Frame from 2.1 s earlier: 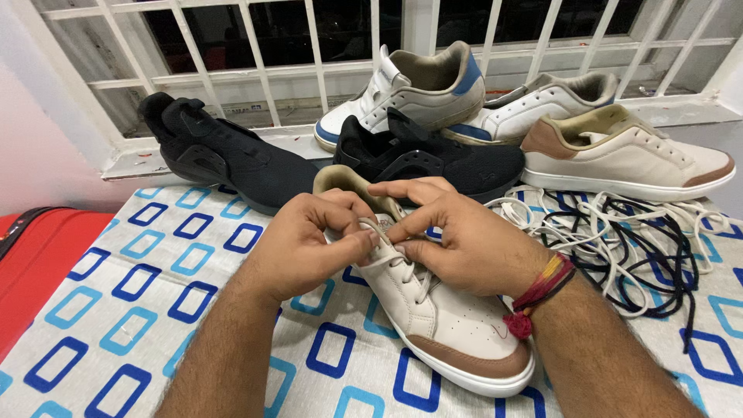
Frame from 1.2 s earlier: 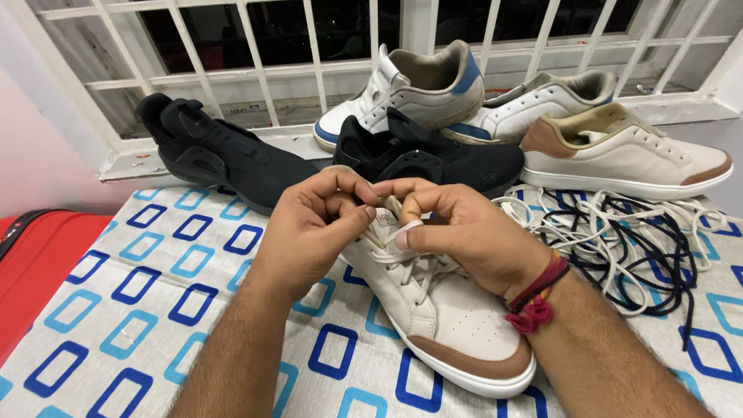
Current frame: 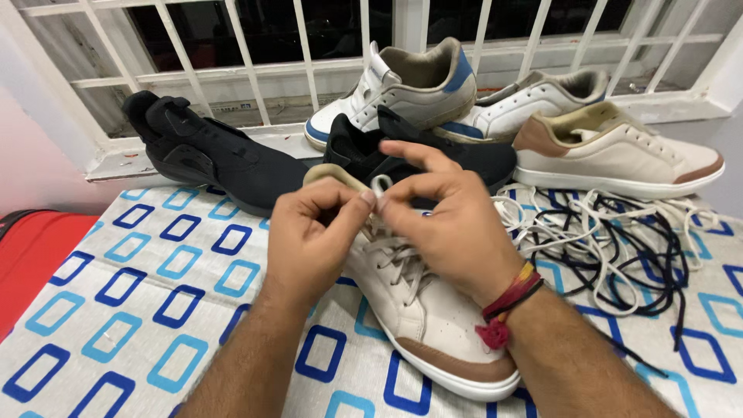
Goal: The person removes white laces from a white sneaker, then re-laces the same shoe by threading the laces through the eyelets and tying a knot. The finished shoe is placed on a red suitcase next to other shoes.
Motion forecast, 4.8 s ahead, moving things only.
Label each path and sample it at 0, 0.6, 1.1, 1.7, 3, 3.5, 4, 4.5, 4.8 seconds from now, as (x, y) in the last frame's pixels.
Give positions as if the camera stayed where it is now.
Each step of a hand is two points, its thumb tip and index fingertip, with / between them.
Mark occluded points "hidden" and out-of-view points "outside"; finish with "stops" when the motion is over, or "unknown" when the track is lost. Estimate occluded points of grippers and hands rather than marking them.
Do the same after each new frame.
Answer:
white sneaker with brown toe trim: (411, 293) (424, 290) (422, 283) (421, 280) (416, 279) (418, 281) (420, 287) stops
white shoelace: (383, 223) (391, 218) (398, 208) (393, 193) (394, 209) (416, 203) (410, 246) (406, 254) (406, 225)
left hand: (370, 196)/(377, 207) (371, 197)/(378, 200) (381, 208)/(385, 209) (387, 199)/(387, 206) (371, 188)/(380, 193) (380, 211)/(392, 200) (392, 247)/(406, 197) (381, 226)/(391, 219) (418, 248)/(406, 231)
right hand: (387, 212)/(382, 216) (393, 218)/(392, 208) (407, 182)/(400, 186) (422, 167)/(414, 179) (393, 207)/(393, 214) (466, 161)/(491, 150) (418, 216)/(408, 208) (411, 264)/(410, 236) (437, 188)/(421, 170)

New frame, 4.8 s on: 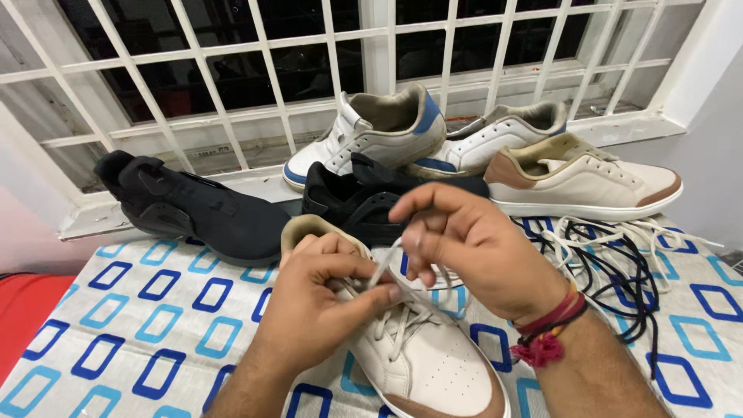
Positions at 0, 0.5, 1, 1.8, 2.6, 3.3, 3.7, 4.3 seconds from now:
white shoelace: (381, 274) (320, 275) (374, 309) (396, 307) (381, 300) (383, 290) (371, 290) (388, 278)
left hand: (394, 296)/(381, 278) (214, 225)/(189, 220) (345, 260)/(348, 258) (382, 282)/(375, 264) (364, 277)/(367, 260) (371, 276)/(368, 244) (370, 268)/(365, 256) (382, 277)/(375, 260)
right hand: (407, 237)/(392, 219) (463, 174)/(462, 146) (376, 278)/(370, 234) (380, 269)/(373, 251) (373, 273)/(368, 273) (387, 268)/(380, 263) (388, 259)/(376, 229) (379, 246)/(373, 233)

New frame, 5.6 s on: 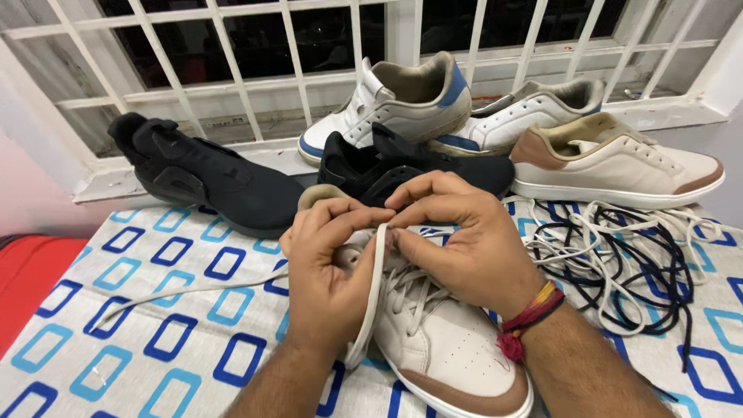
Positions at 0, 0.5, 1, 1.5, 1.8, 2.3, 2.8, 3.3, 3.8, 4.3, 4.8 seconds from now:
white shoelace: (381, 258) (407, 257) (385, 268) (369, 255) (385, 260) (413, 274) (410, 279) (406, 277) (400, 285) (389, 288) (387, 283)
left hand: (388, 239)/(387, 219) (408, 245)/(398, 232) (387, 249)/(378, 248) (390, 230)/(390, 220) (402, 240)/(403, 217) (366, 221)/(372, 214) (376, 253)/(374, 254) (378, 263)/(376, 254) (368, 292)/(346, 293) (369, 289)/(364, 265) (374, 266)/(378, 254)
right hand: (399, 240)/(392, 232) (408, 232)/(400, 217) (416, 255)/(409, 243) (395, 258)/(391, 228) (415, 255)/(392, 231) (508, 161)/(521, 146) (429, 231)/(428, 225) (418, 248)/(406, 238) (417, 247)/(404, 240) (399, 289)/(369, 246) (407, 282)/(372, 236)

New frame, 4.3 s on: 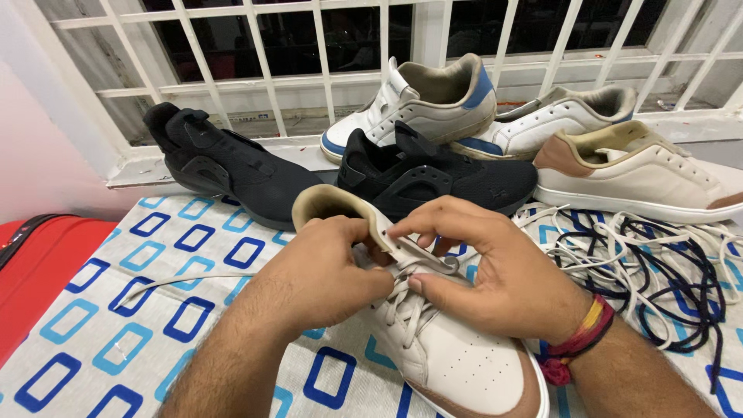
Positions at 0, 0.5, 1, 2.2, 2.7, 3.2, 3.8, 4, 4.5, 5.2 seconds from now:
white sneaker with brown toe trim: (427, 316) (425, 311) (429, 308) (434, 308) (435, 307) (444, 312) (440, 308) (441, 311) (447, 308) (450, 311)
white shoelace: (406, 283) (405, 278) (409, 276) (417, 272) (429, 255) (448, 236) (420, 233) (440, 238) (455, 232) (450, 209)
left hand: (385, 284)/(380, 260) (391, 261)/(395, 250) (380, 244)/(398, 218) (394, 218)/(400, 212) (393, 217)/(403, 217) (445, 261)/(433, 255) (413, 216)/(412, 219) (421, 228)/(419, 234) (404, 207)/(396, 213) (434, 233)/(433, 230)
right hand: (417, 284)/(389, 240) (425, 278)/(392, 231) (433, 275)/(400, 246) (424, 273)/(424, 264) (471, 265)/(443, 175) (483, 208)/(474, 144) (420, 235)/(424, 235) (470, 185)/(460, 193) (483, 188)/(493, 174) (525, 159)/(513, 157)

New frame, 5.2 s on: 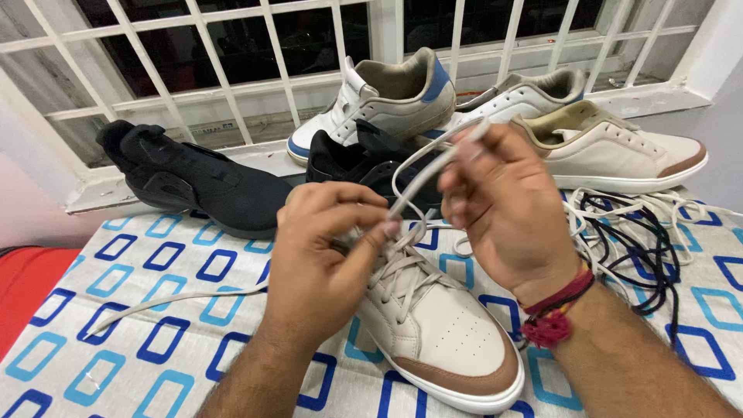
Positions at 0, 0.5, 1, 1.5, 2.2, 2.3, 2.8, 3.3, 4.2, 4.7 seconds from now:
white shoelace: (406, 202) (405, 206) (425, 236) (392, 284) (401, 262) (398, 263) (390, 254) (395, 221) (394, 179) (400, 273)
left hand: (393, 227)/(393, 224) (372, 217)/(376, 208) (358, 233)/(365, 196) (361, 231)/(372, 216) (354, 231)/(373, 221) (355, 233)/(373, 219) (356, 233)/(373, 221) (357, 234)/(369, 219) (325, 226)/(327, 188) (279, 199)/(282, 187)
right hand: (472, 146)/(461, 146) (455, 160)/(445, 166) (455, 201)/(493, 191) (390, 283)/(387, 274) (429, 265)/(402, 212) (426, 263)/(402, 208) (437, 256)/(395, 175) (487, 240)/(411, 133) (592, 134)/(511, 102) (508, 146)/(508, 131)

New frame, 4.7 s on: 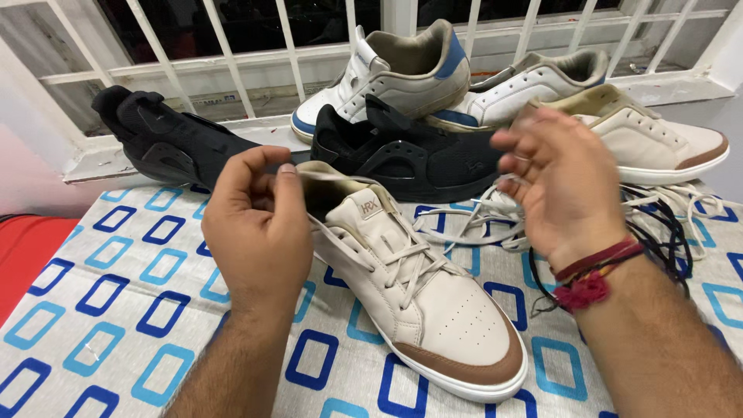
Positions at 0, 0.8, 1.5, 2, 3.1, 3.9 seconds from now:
white sneaker with brown toe trim: (411, 283) (411, 283) (411, 283) (411, 283) (424, 290) (427, 288)
white shoelace: (409, 253) (366, 273) (400, 256) (417, 217) (433, 196) (394, 208)
left hand: (285, 171)/(289, 159) (209, 207)/(175, 147) (279, 213)/(300, 162) (402, 241)/(393, 220) (414, 231)/(401, 224) (386, 186)/(381, 188)
right hand: (530, 124)/(530, 109) (407, 254)/(398, 253) (406, 259)/(378, 225) (448, 179)/(431, 164) (487, 130)/(484, 137) (396, 230)/(393, 224)

